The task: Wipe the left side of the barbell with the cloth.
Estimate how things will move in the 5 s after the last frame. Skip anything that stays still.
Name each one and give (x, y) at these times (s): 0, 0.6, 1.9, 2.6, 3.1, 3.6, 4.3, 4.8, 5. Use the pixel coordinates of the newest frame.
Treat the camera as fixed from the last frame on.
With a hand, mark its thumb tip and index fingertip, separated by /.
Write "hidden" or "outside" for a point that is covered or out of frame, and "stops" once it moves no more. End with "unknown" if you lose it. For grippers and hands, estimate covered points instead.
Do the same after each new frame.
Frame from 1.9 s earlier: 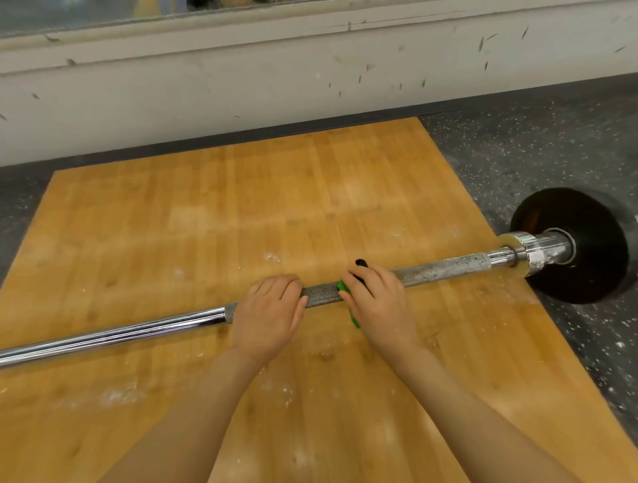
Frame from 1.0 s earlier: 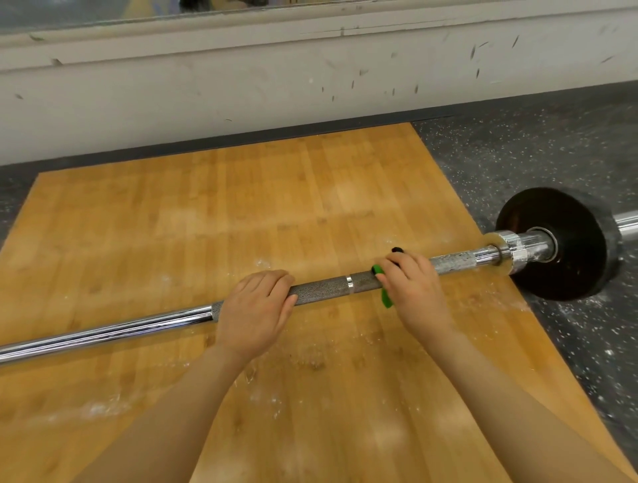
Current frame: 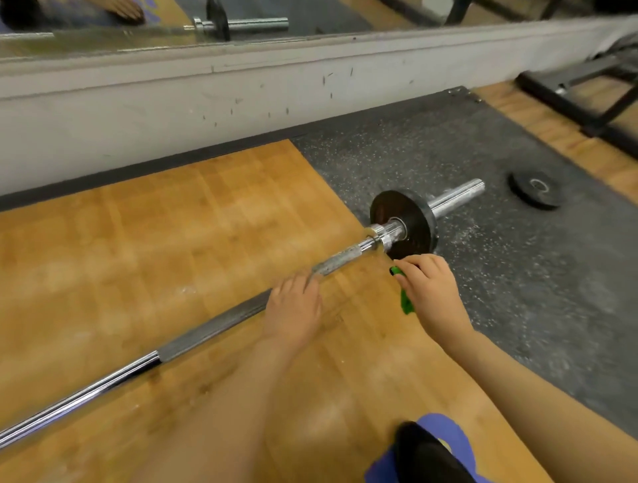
green and black cloth: (403, 289) (335, 257) (336, 267) (365, 282) (352, 317) (360, 311) (361, 307) (380, 303) (393, 288)
steel barbell with black plate: (319, 271) (321, 274) (314, 276) (331, 306) (339, 330) (340, 324) (339, 325) (346, 323) (342, 319)
left hand: (315, 304)/(315, 284) (304, 304)/(312, 279) (297, 301)/(294, 279) (312, 301)/(302, 289) (316, 315)/(304, 307) (316, 310)/(303, 300) (309, 311)/(296, 294) (310, 314)/(299, 296) (308, 309)/(296, 291)
right hand: (398, 273)/(399, 263) (329, 250)/(329, 243) (331, 259)/(334, 261) (359, 272)/(356, 269) (346, 308)/(353, 313) (354, 298)/(360, 304) (352, 295)/(354, 299) (372, 293)/(374, 295) (387, 282)/(381, 272)

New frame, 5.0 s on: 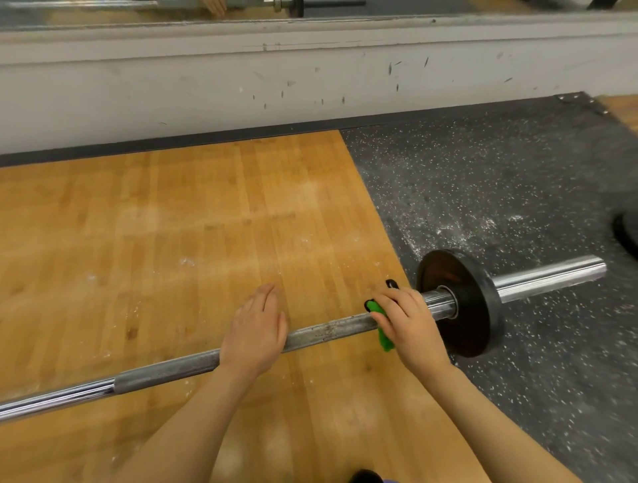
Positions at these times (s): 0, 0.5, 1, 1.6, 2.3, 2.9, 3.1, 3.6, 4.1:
green and black cloth: (382, 318) (411, 284) (395, 275) (390, 270) (387, 263) (403, 266) (399, 257) (400, 261) (390, 253)
steel barbell with black plate: (311, 336) (310, 316) (308, 299) (308, 289) (307, 285) stops
left hand: (280, 313)/(276, 290) (285, 286)/(273, 269) (300, 270)/(285, 256) (335, 260)/(327, 241) (331, 255)/(325, 238) stops
right hand: (374, 309)/(375, 295) (402, 277)/(409, 265) (395, 275)/(396, 260) (392, 271)/(392, 255) (389, 263)/(389, 249) (405, 269)/(406, 252) (397, 258)/(401, 244) (404, 259)/(405, 244) (391, 242)/(385, 237)

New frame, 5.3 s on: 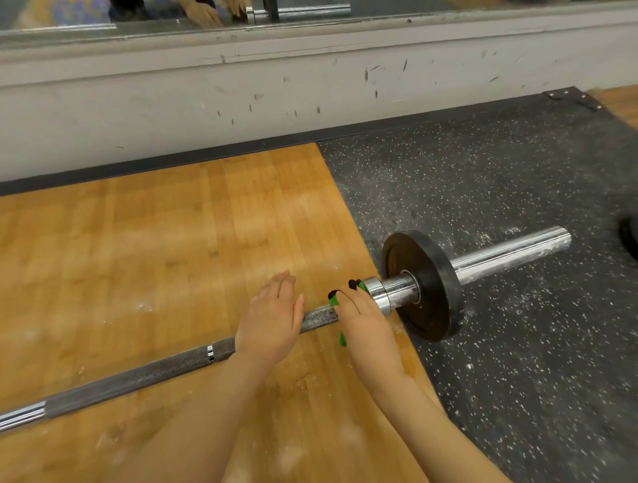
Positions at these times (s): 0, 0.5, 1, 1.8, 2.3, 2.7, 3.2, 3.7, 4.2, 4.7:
green and black cloth: (343, 307) (384, 353) (379, 316) (351, 233) (347, 233) (347, 228) (345, 231) (343, 231) (334, 230) (301, 238)
steel barbell with black plate: (279, 330) (277, 335) (267, 291) (260, 267) stops
left hand: (301, 293)/(293, 274) (315, 299)/(299, 274) (300, 261)/(286, 239) (288, 246)/(272, 236) (287, 245)/(272, 238) (287, 245)/(273, 237) (287, 245)/(273, 235) (287, 246)/(272, 236) (287, 244)/(272, 234) (262, 248)/(249, 240)
right hand: (346, 336)/(341, 302) (392, 342)/(387, 320) (382, 306)/(381, 285) (351, 231)/(349, 218) (347, 224)/(346, 211) (347, 211)/(342, 208) (345, 220)/(347, 206) (343, 238)/(344, 221) (334, 236)/(335, 222) (307, 247)/(303, 231)

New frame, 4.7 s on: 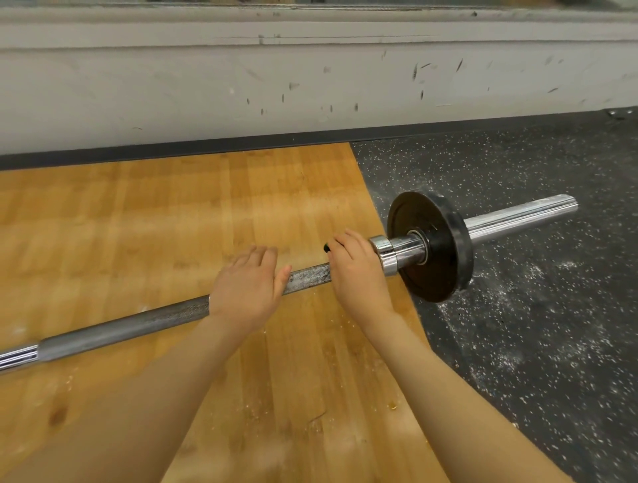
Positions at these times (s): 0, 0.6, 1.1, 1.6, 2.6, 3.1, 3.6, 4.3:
green and black cloth: (331, 253) (345, 265) (453, 260) (446, 234) (446, 200) (456, 208) (437, 206) (456, 237)
steel barbell with black plate: (281, 285) (288, 280) (286, 284) (295, 285) (294, 285) (293, 289) (291, 291) (289, 321)
left hand: (287, 263)/(271, 249) (286, 261)/(261, 238) (388, 235)/(362, 210) (409, 232)/(381, 215) (395, 226)/(375, 214) (382, 230)/(366, 220) (382, 233)/(366, 223) (375, 251)/(353, 241)
right hand: (336, 264)/(334, 245) (352, 281)/(348, 254) (462, 273)/(463, 250) (455, 262)/(452, 231) (439, 193)/(426, 183) (455, 225)/(444, 208) (438, 205)/(427, 193) (457, 229)/(443, 213)

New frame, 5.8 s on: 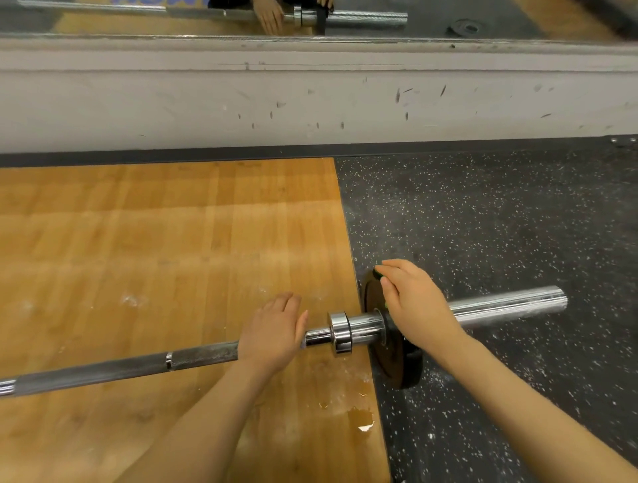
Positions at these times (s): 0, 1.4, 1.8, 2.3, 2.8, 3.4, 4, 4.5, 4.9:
green and black cloth: (381, 278) (411, 291) (403, 317) (410, 313) (413, 299) (443, 278) (372, 217) (382, 239) (410, 257)
steel barbell with black plate: (244, 349) (246, 364) (245, 375) (245, 371) (243, 355) (246, 293) (244, 279) (242, 269) (245, 268)
left hand: (306, 309)/(298, 295) (305, 327)/(297, 306) (301, 326)/(289, 308) (301, 323)/(288, 303) (298, 305)/(287, 289) (325, 236)/(312, 228) (321, 237)/(314, 226) (315, 225)/(308, 215) (319, 223)/(309, 214)
right hand: (385, 277)/(378, 264) (398, 262)/(385, 263) (378, 285)/(394, 306) (375, 280)/(378, 295) (404, 268)/(388, 263) (450, 263)/(437, 246) (374, 224)/(369, 207) (375, 240)/(380, 219) (414, 258)/(412, 239)

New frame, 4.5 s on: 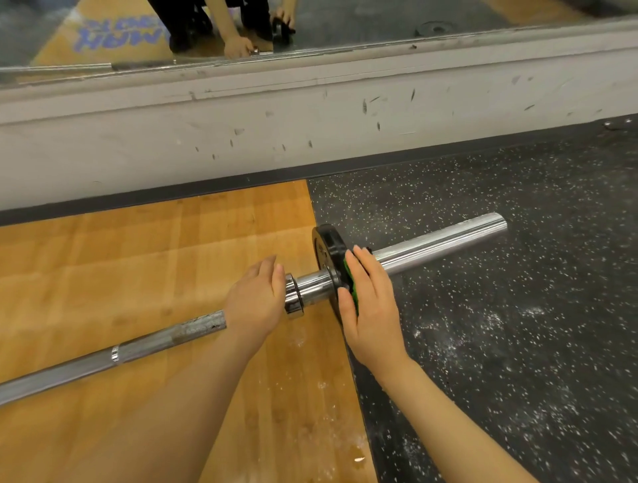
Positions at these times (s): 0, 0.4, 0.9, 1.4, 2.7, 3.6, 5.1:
green and black cloth: (353, 276) (390, 293) (400, 258) (407, 280) (405, 296) (392, 353) (421, 358)
steel barbell with black plate: (195, 328) (197, 327) (207, 331) (215, 352) (216, 363) (214, 419) (207, 433)
left hand: (278, 264)/(273, 251) (282, 262)/(274, 250) (340, 236)/(339, 226) (353, 266)/(349, 249) (360, 287)/(354, 261) (363, 300)/(366, 290) (389, 323)/(385, 309)
right hand: (344, 280)/(349, 251) (394, 294)/(391, 269) (404, 261)/(397, 239) (373, 292)/(357, 272) (403, 277)/(400, 281) (391, 343)/(384, 333) (417, 356)/(412, 334)

